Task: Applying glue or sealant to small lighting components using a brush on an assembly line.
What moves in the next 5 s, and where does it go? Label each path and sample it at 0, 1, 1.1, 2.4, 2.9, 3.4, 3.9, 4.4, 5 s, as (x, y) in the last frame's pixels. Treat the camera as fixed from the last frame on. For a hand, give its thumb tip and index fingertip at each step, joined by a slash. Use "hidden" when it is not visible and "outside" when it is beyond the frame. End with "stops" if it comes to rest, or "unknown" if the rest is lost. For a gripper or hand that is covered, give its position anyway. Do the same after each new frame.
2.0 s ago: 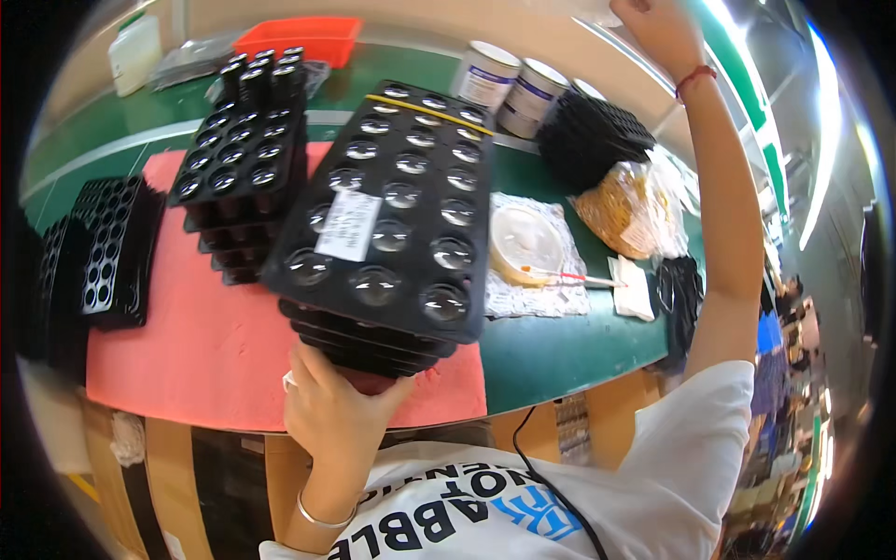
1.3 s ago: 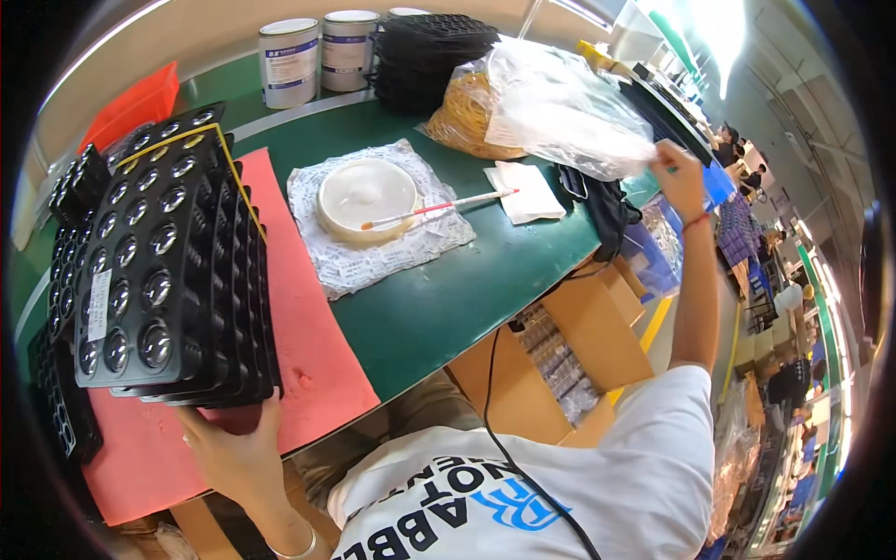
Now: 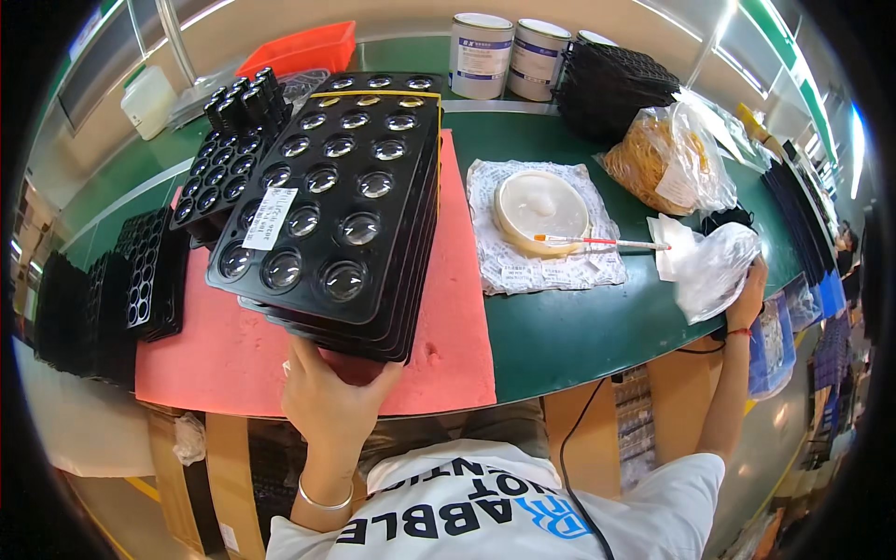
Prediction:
stack of black trays filled with lens parts: (340, 231) (344, 225) (348, 225) (344, 230) (345, 232) (354, 228) (343, 230) (337, 220) (354, 248)
empty clear plastic bag: (715, 270) (703, 280) (709, 283) (728, 289) stops
black perforated tray lid: (329, 189) (302, 183) (306, 183) (309, 180) (308, 182) (316, 176) (319, 195) (336, 191) (339, 208)
white paper label: (269, 218) (223, 225) (225, 224) (224, 228) (224, 230) (234, 227) (238, 241) (266, 228) (274, 210)
left hand: (389, 360)/(306, 316) (369, 359)/(286, 317) (370, 358)/(286, 317) (375, 358)/(289, 316) (376, 359)/(289, 317) (405, 353)/(299, 310) (378, 365)/(296, 323) (387, 366)/(300, 320) (324, 389)/(204, 308)
right hand: (743, 269)/(753, 252) (749, 267)/(745, 265) (750, 266)/(748, 265) (735, 277)/(727, 264) (753, 253)/(746, 246) (744, 152)/(735, 148) (665, 105)/(666, 106) (697, 119)/(694, 115) (622, 104)/(620, 92)

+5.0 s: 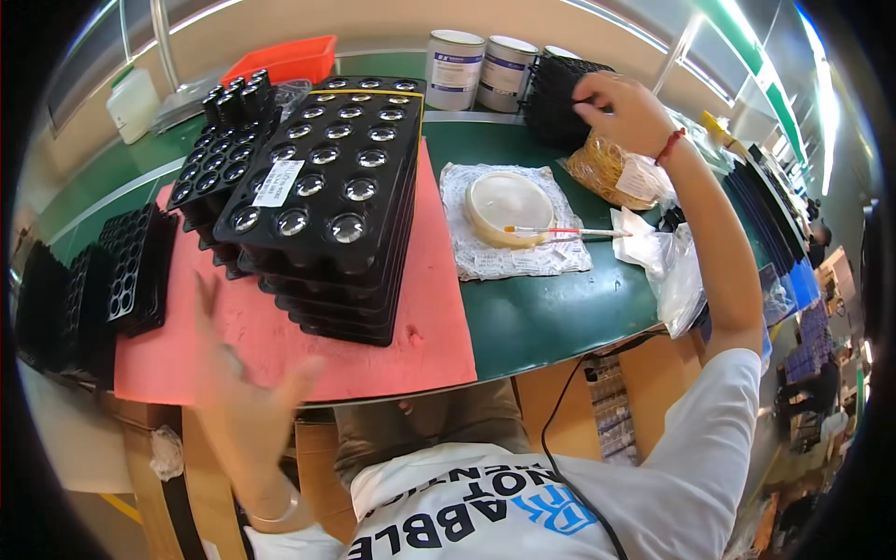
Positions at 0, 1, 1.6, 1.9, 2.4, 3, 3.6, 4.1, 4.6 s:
stack of black trays filled with lens parts: (336, 217) (336, 217) (336, 217) (336, 217) (336, 217) (336, 217) (336, 217) (346, 218) (366, 163)
yellow rubber band: (385, 92) (390, 78) (388, 69) (387, 66) (631, 39) hidden hidden hidden hidden
black perforated tray lid: (325, 161) (325, 161) (325, 161) (325, 161) (325, 161) (325, 161) (325, 161) (324, 156) (350, 101)
white paper label: (277, 183) (277, 183) (277, 183) (277, 183) (277, 183) (277, 183) (277, 183) (296, 173) (337, 109)
left hand: (314, 357)/(198, 278) (409, 133)/(304, 129) (409, 132)/(310, 132) (415, 129)/(315, 125) (403, 132)/(309, 121) (412, 111)/(294, 111) (301, 350)/(264, 358) (324, 331)/(291, 306) (362, 272)/(323, 287)
right hand: (585, 106)/(584, 96) (430, 97)/(437, 97) (416, 94)/(416, 84) (400, 62)/(411, 57) (650, 48)/(655, 57) (663, 121)/(671, 125) (429, 358)/(448, 337) (393, 339)/(416, 293) (427, 260)/(452, 258)

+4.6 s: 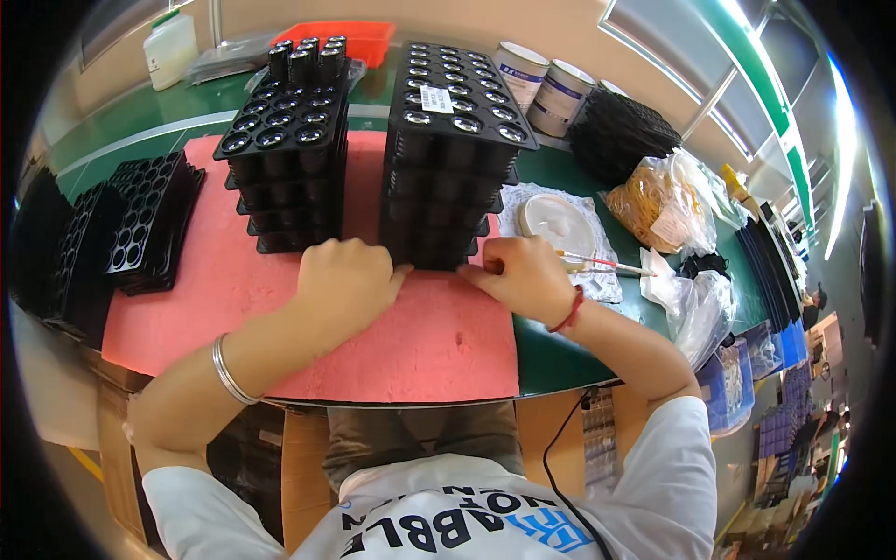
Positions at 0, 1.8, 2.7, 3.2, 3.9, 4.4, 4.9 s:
black perforated tray lid: (455, 95) (618, 190) (470, 317) (437, 315) (443, 334) (455, 305) (441, 315)
white paper label: (437, 99) (610, 227) (586, 317) (546, 417) (645, 412) (610, 413) (606, 365)
left hand: (408, 270)/(361, 279) (483, 383)/(475, 359) (495, 476)/(503, 408) (487, 454)/(509, 339) (494, 490)/(518, 324) (541, 438)/(541, 309) (541, 412)/(533, 308)
right hand: (476, 270)/(499, 271) (625, 198)/(682, 36) (484, 419)/(525, 277) (505, 411)/(500, 384) (510, 428)/(503, 418) (519, 415)/(523, 403) (615, 362)/(600, 362)

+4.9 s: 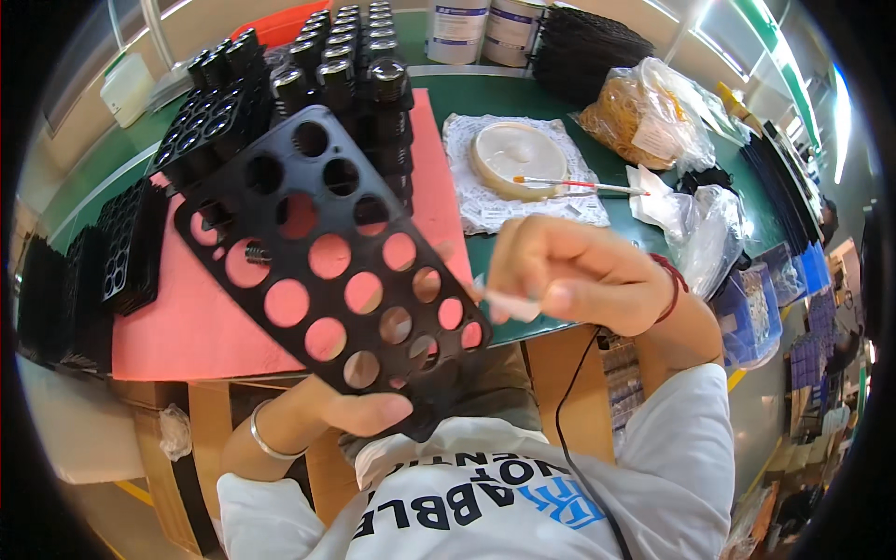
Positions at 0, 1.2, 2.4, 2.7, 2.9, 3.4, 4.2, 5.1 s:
black perforated tray lid: (329, 266) (313, 296) (478, 69) (466, 82) (467, 79) (470, 71) stops
thin red-handled brush: (580, 183) (580, 183) (580, 183) (580, 183) (580, 183) (579, 185) (635, 62) (652, 69)
black cylindrical lens part: (258, 253) (258, 253) (258, 253) (258, 253) (258, 253) (263, 255) (558, 206) (546, 85)
left hand: (489, 365)/(476, 243) (401, 427)/(404, 341) (292, 308)/(275, 283) (284, 308)/(272, 290) (269, 317)/(259, 296) (250, 272)/(254, 240) (574, 221)/(555, 210) (456, 51)/(446, 63)
right hand: (555, 298)/(546, 299) (592, 248)/(595, 242) (526, 55)/(521, 72) (494, 58)/(481, 76) (514, 60)/(511, 82) (616, 186)/(605, 173) (616, 90)/(611, 85) (622, 105)/(618, 91)

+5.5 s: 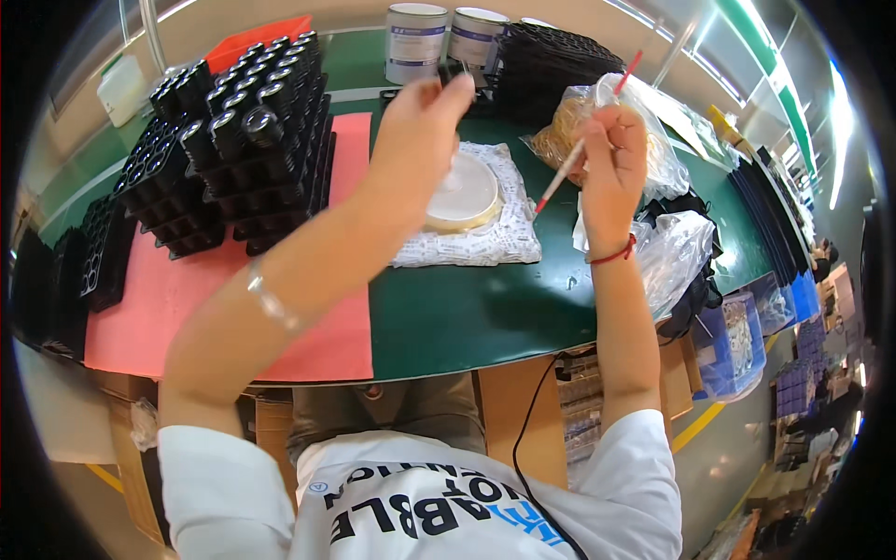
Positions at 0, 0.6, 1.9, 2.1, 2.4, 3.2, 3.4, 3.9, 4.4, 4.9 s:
thin red-handled brush: (588, 137) (415, 92) (489, 157) (474, 158) (415, 210) (396, 201) (398, 197) (455, 170) (473, 167) (484, 160)
black cylindrical lens part: (454, 76) (349, 298) (329, 268) (323, 263) (323, 259) (321, 253) (328, 257) (327, 289) (112, 86) (150, 118)
small white wad of tissue: hidden (304, 302) (288, 283) (285, 281) (286, 279) (288, 277) (293, 282) (290, 299) (215, 240) (155, 182)
left hand: (466, 87)/(462, 103) (344, 321)/(349, 291) (328, 294)/(338, 272) (325, 290)/(334, 267) (327, 287)/(328, 269) (324, 278)/(332, 257) (325, 282)/(337, 260) (321, 325)/(331, 283) (114, 98)/(110, 99) (150, 121)/(143, 131)
right hand: (594, 127)/(596, 113) (556, 187)/(523, 169) (604, 117)/(579, 150) (591, 113)/(572, 151) (581, 140)/(548, 180) (554, 148)/(526, 186) (552, 145)/(525, 182) (581, 127)/(557, 158) (582, 128)/(560, 155) (589, 126)/(569, 148)

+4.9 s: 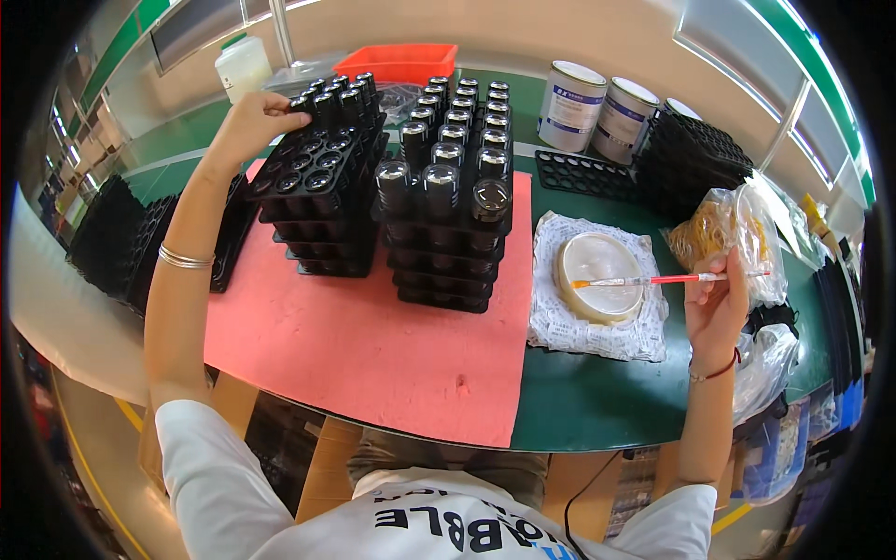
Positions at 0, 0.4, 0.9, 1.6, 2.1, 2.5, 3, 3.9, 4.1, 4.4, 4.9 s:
thin red-handled brush: (669, 279) (663, 279) (651, 290) (603, 344) (605, 340) (613, 321) (601, 342) (621, 313) (630, 321) stops
black cylindrical lens part: (393, 186) (393, 186) (416, 320) (473, 338) (474, 337) (475, 338) (470, 334) (473, 349) (450, 376) (287, 145) (339, 117)
small white wad of tissue: (328, 197) (283, 134) (340, 222) (423, 334) (424, 335) (424, 336) (424, 332) (425, 343) (385, 296) (236, 168) hidden
left hand: (303, 115)/(289, 122) (343, 133)/(315, 123) (427, 323)/(430, 285) (477, 364)/(467, 349) (476, 365)/(473, 347) (470, 364)/(475, 341) (473, 361)/(464, 343) (466, 374)/(473, 344) (445, 386)/(447, 341) (311, 174)/(282, 148) (344, 123)/(316, 121)
right hand: (737, 251)/(719, 269) (733, 250)/(717, 266) (726, 253)/(705, 273) (682, 318)/(670, 321) (676, 325)/(667, 325) (683, 305)/(672, 310) (688, 313)/(661, 323) (703, 270)/(678, 293) (706, 269)/(681, 299) stops

